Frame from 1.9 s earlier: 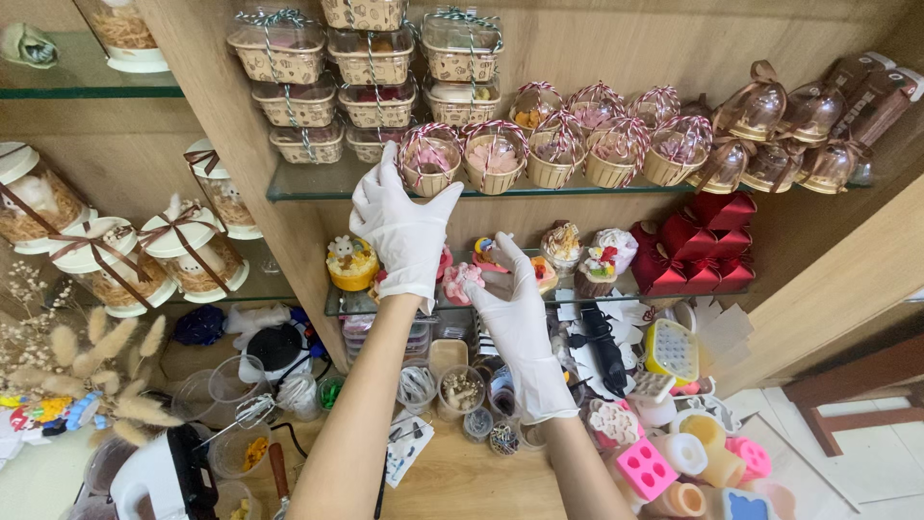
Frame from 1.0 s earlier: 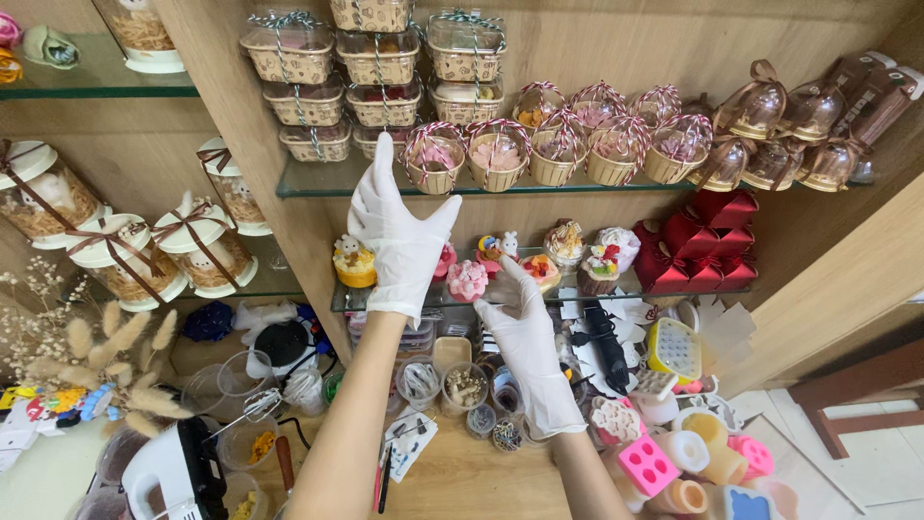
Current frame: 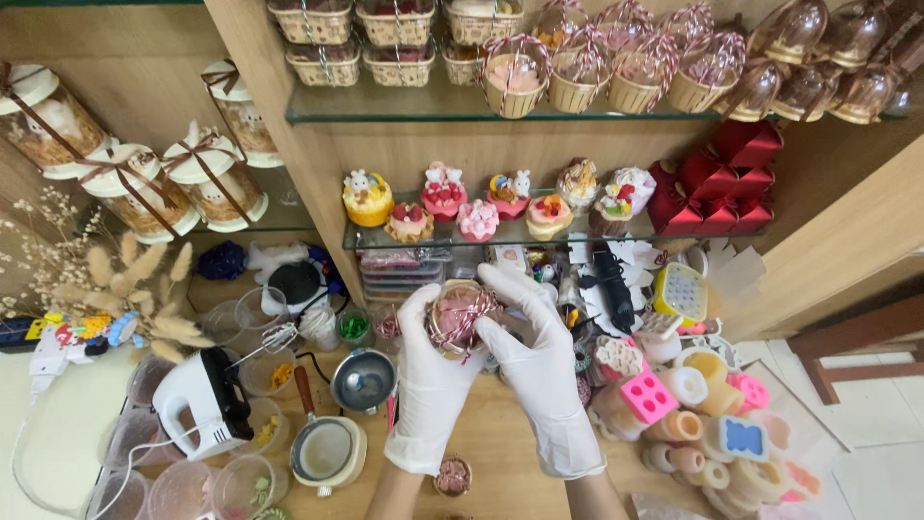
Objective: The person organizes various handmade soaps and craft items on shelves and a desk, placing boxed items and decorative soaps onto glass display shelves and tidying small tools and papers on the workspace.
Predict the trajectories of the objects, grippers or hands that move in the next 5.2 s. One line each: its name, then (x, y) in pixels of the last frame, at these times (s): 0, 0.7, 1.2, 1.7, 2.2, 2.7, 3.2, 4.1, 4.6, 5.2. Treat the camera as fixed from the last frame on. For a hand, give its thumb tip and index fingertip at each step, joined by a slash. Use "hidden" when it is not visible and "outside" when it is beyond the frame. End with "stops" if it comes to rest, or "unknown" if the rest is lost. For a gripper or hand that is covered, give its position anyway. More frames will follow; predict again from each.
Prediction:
pink soap basket with striped twine: (461, 318) (489, 424) (486, 425) (477, 406) (470, 352) (447, 155) (443, 79) hidden hidden hidden
left hand: (490, 337)/(435, 286) (461, 421)/(472, 385) (447, 409)/(464, 389) (478, 401)/(458, 359) (502, 387)/(440, 326) (480, 184)/(416, 132) (473, 100)/(414, 58) (466, 325)/(446, 298) (420, 519)/(426, 499) outside/(437, 493)
right hand: (480, 330)/(489, 277) (510, 412)/(507, 381) (510, 414)/(503, 383) (470, 452)/(501, 359) (453, 393)/(504, 314) (447, 237)/(527, 159) (466, 295)/(524, 226) (486, 390)/(489, 358) (473, 506)/(465, 490) outside/(474, 498)

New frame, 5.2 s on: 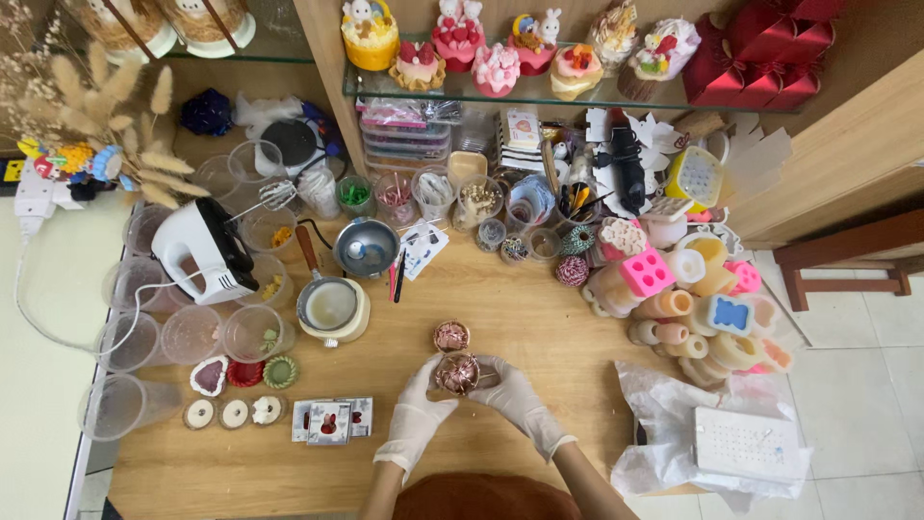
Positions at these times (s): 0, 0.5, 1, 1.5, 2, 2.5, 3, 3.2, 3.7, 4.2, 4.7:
pink soap basket with striped twine: (458, 374) (463, 225) outside outside outside outside outside stops
left hand: (455, 401)/(437, 354) (473, 259)/(437, 190) outside outside outside outside outside (392, 179)/(367, 153) (432, 347)/(419, 329) (454, 350)/(421, 319) (460, 347)/(438, 326)
right hand: (467, 394)/(471, 361) (474, 258)/(479, 214) (486, 179)/(502, 100) (479, 191)/(490, 133) (487, 203)/(497, 150) (489, 224)/(498, 168) (486, 247)/(496, 199) (483, 279)/(486, 244) (480, 339)/(478, 313) (470, 346)/(472, 314) (461, 347)/(451, 315)

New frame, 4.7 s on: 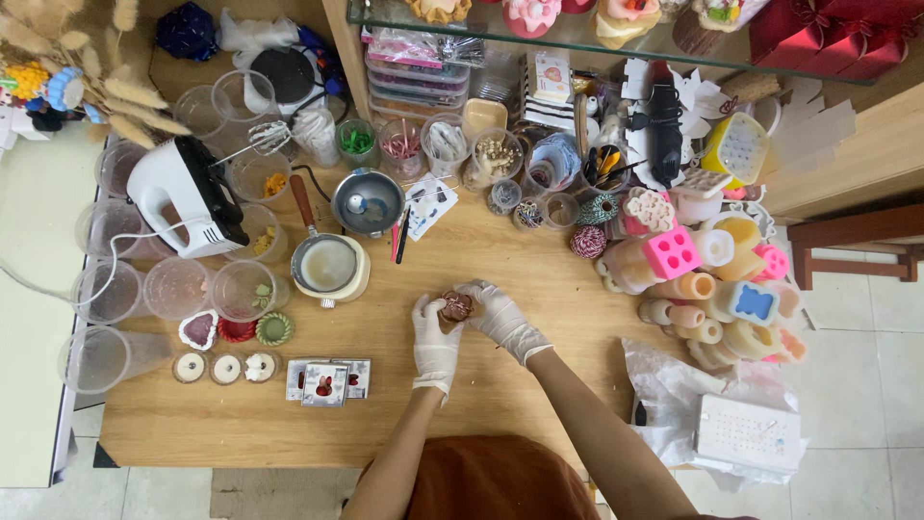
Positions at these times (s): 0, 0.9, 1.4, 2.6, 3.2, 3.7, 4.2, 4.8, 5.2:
pink soap basket with striped twine: (455, 306) (455, 302) (456, 299) (458, 224) outside outside outside stops
left hand: (464, 324)/(442, 301) (454, 322)/(441, 305) (451, 320)/(442, 308) (470, 255)/(438, 202) outside outside outside outside outside
right hand: (465, 323)/(456, 289) (468, 315)/(466, 293) (465, 320)/(471, 294) (470, 258)/(491, 181) outside (440, 3)/outside (453, 35)/outside (463, 65)/outside (469, 81)/(500, 6)

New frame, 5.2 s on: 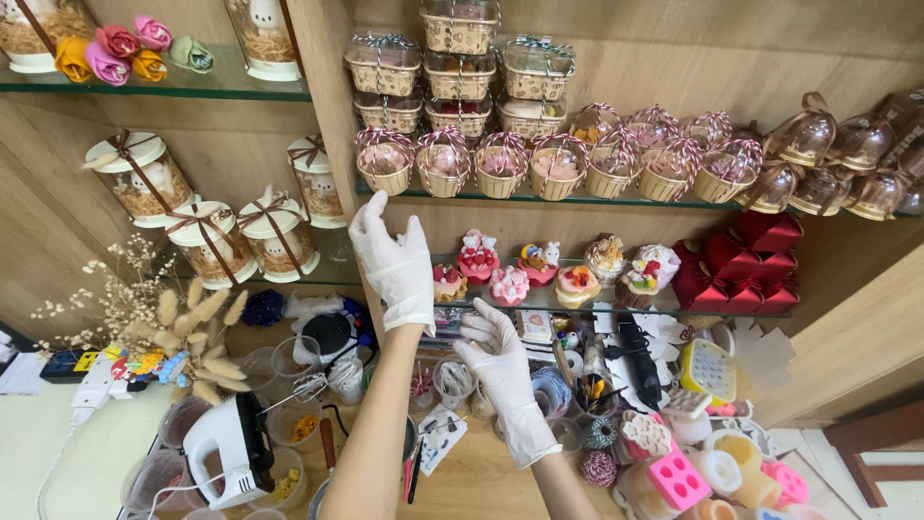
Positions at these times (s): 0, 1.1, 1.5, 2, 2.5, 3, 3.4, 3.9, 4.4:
small white box with bunny window: outside outside outside outside outside outside outside outside (393, 445)
left hand: (413, 221)/(381, 194) outside outside outside outside outside outside outside/(385, 515) (389, 465)/(395, 437)
right hand: (457, 349)/(475, 304) outside outside outside outside outside outside outside outside

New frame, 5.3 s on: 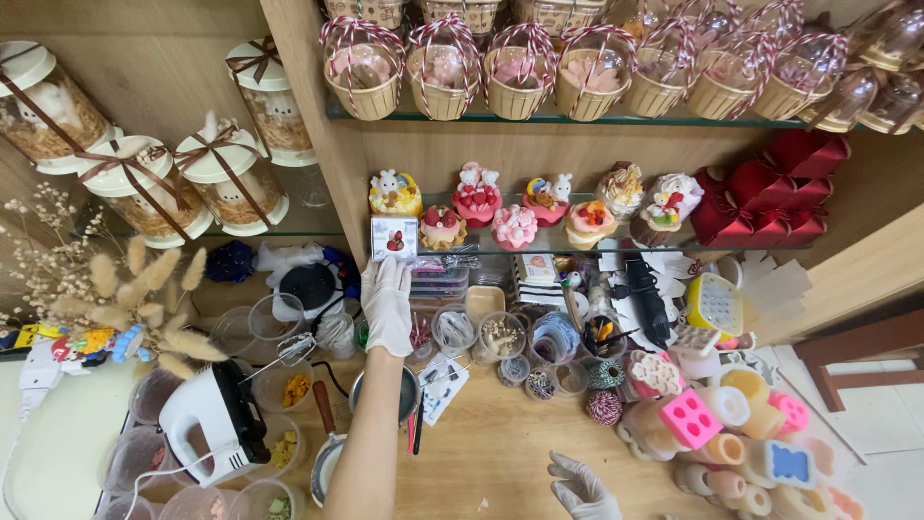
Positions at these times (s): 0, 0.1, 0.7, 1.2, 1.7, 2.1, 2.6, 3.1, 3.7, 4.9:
small white box with bunny window: outside outside outside outside outside outside outside outside outside (503, 290)
left hand: (385, 264)/(379, 253) (386, 262)/(380, 252) (388, 252)/(383, 252) (388, 255)/(384, 254) outside/(414, 512) outside outside outside outside/(387, 502) (483, 316)/(480, 306)
right hand: (551, 483)/(552, 448) (546, 483)/(546, 448) (546, 489)/(544, 457) (540, 489)/(541, 457) (460, 504)/(459, 475) outside outside outside outside/(430, 492) (538, 382)/(542, 355)

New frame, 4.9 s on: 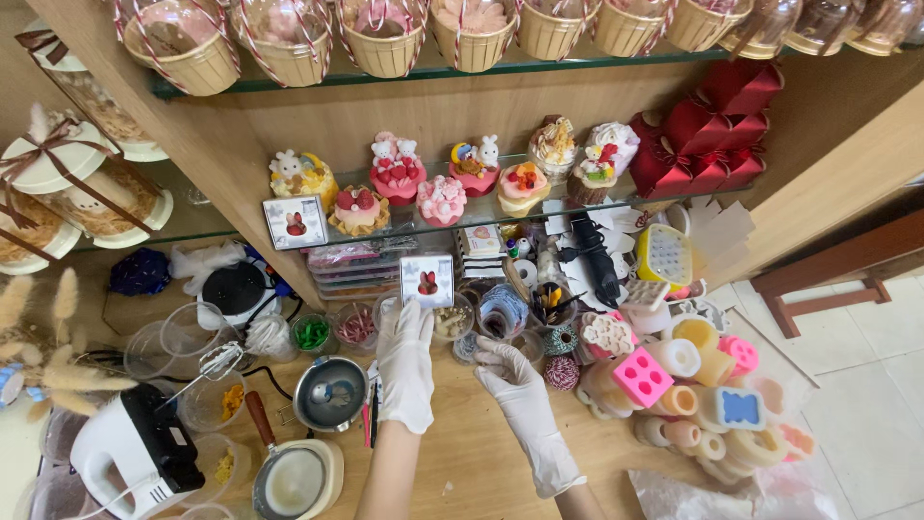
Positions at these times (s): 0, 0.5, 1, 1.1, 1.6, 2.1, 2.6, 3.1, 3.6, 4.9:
small white box with bunny window: (426, 282) (402, 238) (405, 214) (403, 213) (403, 218) (404, 218) (404, 232) (368, 296) (318, 370) (212, 202)
left hand: (411, 310)/(409, 298) (392, 268)/(390, 259) (392, 240)/(391, 234) (392, 239)/(391, 233) (393, 245)/(386, 238) (394, 245)/(386, 237) (394, 257)/(388, 246) (362, 321)/(364, 311) (314, 392)/(319, 373) (222, 224)/(201, 212)
right hand: (477, 373)/(480, 342) (437, 237)/(482, 194) (433, 243)/(477, 193) (438, 247)/(482, 196) (440, 253)/(484, 200) (443, 258)/(480, 208) (441, 270)/(474, 223) (405, 321)/(423, 260) (363, 377)/(370, 338) (417, 425)/(418, 397)

